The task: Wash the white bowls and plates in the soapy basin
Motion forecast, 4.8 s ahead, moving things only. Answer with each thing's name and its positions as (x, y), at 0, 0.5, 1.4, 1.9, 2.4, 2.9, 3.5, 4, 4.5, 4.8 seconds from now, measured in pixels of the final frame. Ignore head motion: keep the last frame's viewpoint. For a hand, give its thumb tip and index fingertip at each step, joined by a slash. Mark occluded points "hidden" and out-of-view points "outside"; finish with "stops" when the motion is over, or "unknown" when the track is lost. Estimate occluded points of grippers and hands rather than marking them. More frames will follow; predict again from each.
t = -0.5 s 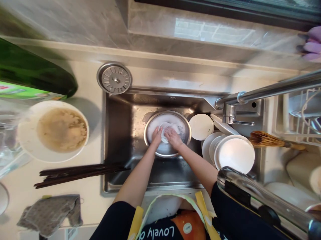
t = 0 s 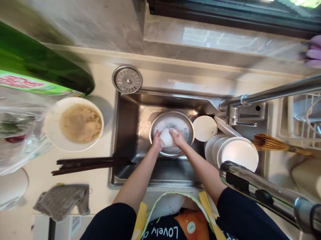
white dishcloth: (174, 132) (173, 127) (165, 140) (170, 132) (173, 126) (164, 138) (169, 136) (176, 146) (174, 127) (170, 135)
left hand: (159, 128)/(168, 130) (162, 135)/(161, 133) (170, 141)/(170, 140) (170, 139)/(171, 137) (171, 139)/(167, 137) (165, 135)/(166, 137) (166, 136)/(168, 137) (169, 139)/(171, 138) (170, 138)/(168, 135) (167, 136)/(167, 134)
right hand: (170, 130)/(169, 132) (177, 133)/(173, 125) (167, 141)/(162, 134) unknown

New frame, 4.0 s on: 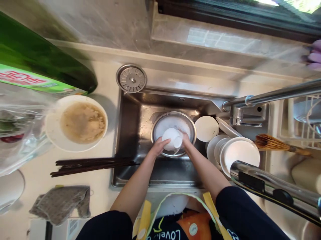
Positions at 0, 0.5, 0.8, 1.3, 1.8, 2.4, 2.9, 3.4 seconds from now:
small white bowl: (172, 139) (167, 135) (166, 136) (166, 135) (167, 137) (169, 139) (166, 136) (167, 136)
white dishcloth: (178, 146) (175, 127) (172, 135) (167, 131) (175, 148) (177, 124) (167, 137) (168, 133)
left hand: (171, 138)/(173, 138) (171, 137)/(169, 134) (168, 136)/(168, 134) (168, 135)/(169, 136) (163, 132)/(165, 132) (173, 139)/(170, 138) (169, 136)/(168, 134) (169, 135)/(169, 136)
right hand: (174, 126)/(173, 132) (176, 133)/(174, 127) (173, 136)/(169, 132) (168, 129)/(166, 129) (174, 132)/(173, 135) (174, 129)/(175, 122) (169, 138)/(164, 132) (170, 130)/(168, 132)

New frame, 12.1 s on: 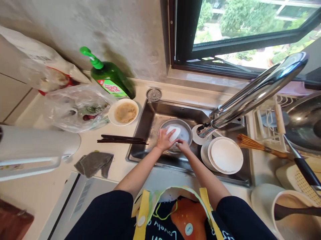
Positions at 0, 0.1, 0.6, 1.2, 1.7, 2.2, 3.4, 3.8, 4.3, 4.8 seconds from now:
small white bowl: (174, 133) (176, 136) (154, 137) (115, 137) (111, 136) stops
shallow white bowl: (227, 155) (227, 155) (227, 155) (227, 155) (227, 155) (227, 155) (194, 151) (187, 151) (169, 133) (172, 134)
left hand: (177, 140)/(175, 130) (178, 145)/(178, 136) (142, 137)/(147, 132) (120, 151)/(127, 144) (120, 154)/(124, 148) (180, 152)/(185, 150) (190, 156)/(193, 141) (182, 160)/(185, 148) (168, 131)/(164, 127) (170, 131)/(169, 128)
right hand: (176, 144)/(174, 141) (177, 142)/(177, 136) (164, 136)/(163, 134) (128, 136)/(127, 136) (127, 137)/(129, 134) (211, 155)/(209, 151) (206, 150)/(205, 148) (197, 149)/(194, 145) (176, 142)/(174, 141) (177, 140)/(172, 136)

